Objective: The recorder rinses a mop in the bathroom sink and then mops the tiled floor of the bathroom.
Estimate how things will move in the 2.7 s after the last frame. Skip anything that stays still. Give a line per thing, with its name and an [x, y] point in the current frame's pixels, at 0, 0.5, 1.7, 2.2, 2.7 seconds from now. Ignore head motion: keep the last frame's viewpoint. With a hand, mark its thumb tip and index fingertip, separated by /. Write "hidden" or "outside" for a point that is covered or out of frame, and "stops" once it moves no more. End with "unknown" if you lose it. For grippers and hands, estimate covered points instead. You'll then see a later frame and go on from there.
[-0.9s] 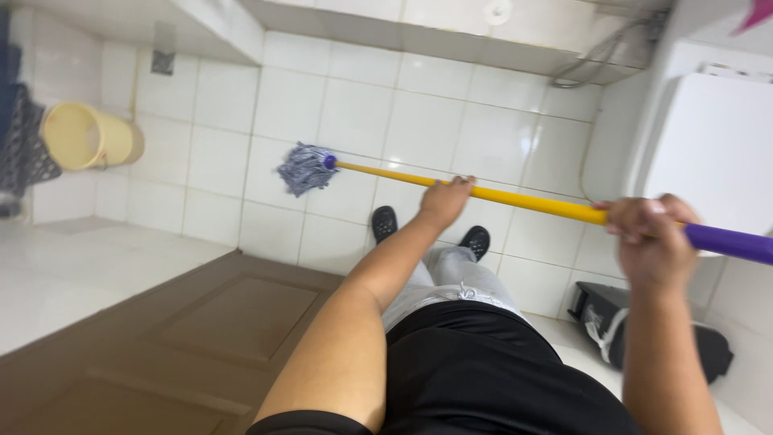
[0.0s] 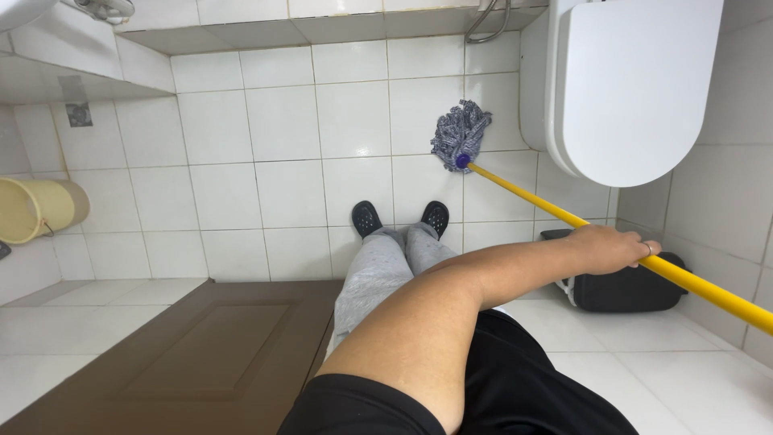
string mop with yellow handle: [568, 217] [467, 185] [575, 228] [519, 191] [353, 150]
left hand: [633, 260]/[655, 254] [461, 188]/[472, 179] [647, 291]/[665, 286] [606, 212]/[611, 211] [369, 146]/[371, 127]

